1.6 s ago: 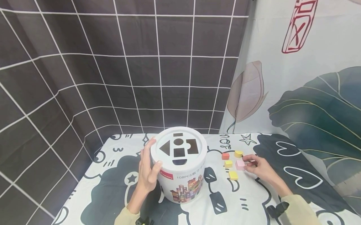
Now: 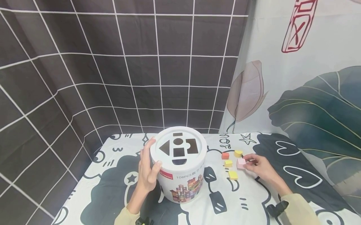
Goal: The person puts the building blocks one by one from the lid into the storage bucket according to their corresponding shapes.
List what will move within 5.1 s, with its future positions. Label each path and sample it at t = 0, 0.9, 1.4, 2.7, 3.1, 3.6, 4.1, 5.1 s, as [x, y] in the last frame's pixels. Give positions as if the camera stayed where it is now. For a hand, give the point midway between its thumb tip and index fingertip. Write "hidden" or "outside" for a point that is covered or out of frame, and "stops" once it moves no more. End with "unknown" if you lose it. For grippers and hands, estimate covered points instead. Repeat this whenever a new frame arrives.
pink cube block: [241, 163] [240, 158] [238, 153] [225, 141] [216, 137] [201, 140] [192, 142] [179, 148]
right hand: [248, 164] [246, 158] [244, 154] [231, 142] [222, 138] [207, 140] [198, 141] [185, 148]

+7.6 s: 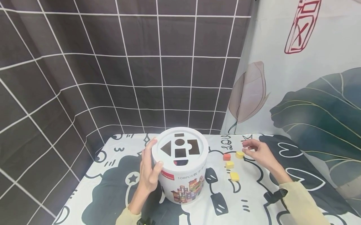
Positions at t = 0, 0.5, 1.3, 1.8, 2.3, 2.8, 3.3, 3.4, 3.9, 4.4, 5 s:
yellow semicircle block: [240, 154] [240, 154] [240, 154] [240, 154] [240, 154] [240, 154] [241, 154] [241, 154] [240, 152] [238, 149] [232, 146]
right hand: [246, 148] [247, 151] [248, 153] [247, 154] [246, 155] [245, 155] [245, 156] [245, 156] [244, 153] [241, 150] [236, 147]

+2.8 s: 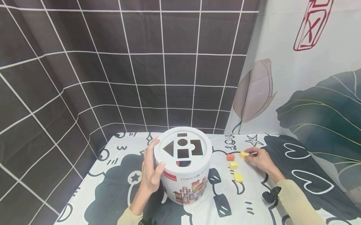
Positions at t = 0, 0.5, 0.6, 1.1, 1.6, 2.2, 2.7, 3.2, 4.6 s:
yellow semicircle block: [244, 155] [245, 155] [245, 155] [244, 153] [242, 150] [237, 147] [233, 145] [229, 144] [190, 154]
right hand: [250, 156] [250, 157] [250, 157] [249, 154] [246, 151] [241, 148] [238, 146] [234, 145] [194, 156]

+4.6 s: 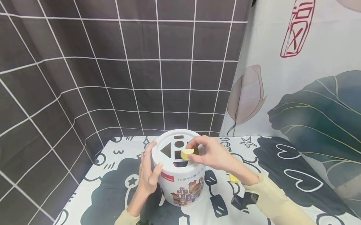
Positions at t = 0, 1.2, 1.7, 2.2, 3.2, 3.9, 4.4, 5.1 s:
right hand: [191, 156] [188, 159] [221, 145] [235, 154] [242, 170] [241, 178] [238, 179] [238, 180]

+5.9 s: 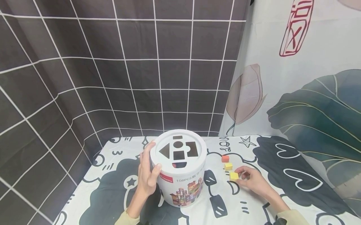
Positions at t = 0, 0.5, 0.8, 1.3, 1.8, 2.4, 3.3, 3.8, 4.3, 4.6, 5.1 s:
yellow square block: [234, 176] [234, 172] [233, 168] [230, 162] [226, 155] [219, 150] [200, 147] [186, 148] [179, 152] [178, 154] hidden
right hand: [239, 179] [239, 174] [238, 170] [236, 164] [232, 157] [224, 153] [206, 149] [192, 151] [185, 154] [183, 155] [202, 143]

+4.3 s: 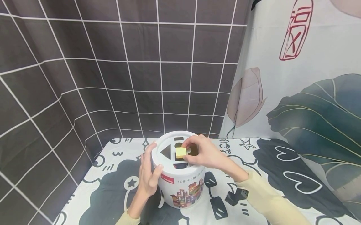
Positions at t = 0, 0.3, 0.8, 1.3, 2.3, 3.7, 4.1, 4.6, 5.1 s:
small yellow rectangular block: [228, 169] [228, 169] [228, 169] [228, 169] [228, 169] [229, 169] [230, 166] [230, 162] [228, 154]
right hand: [186, 155] [185, 156] [203, 144] [229, 152] [236, 166] [234, 170] [234, 168] [234, 163] [232, 156]

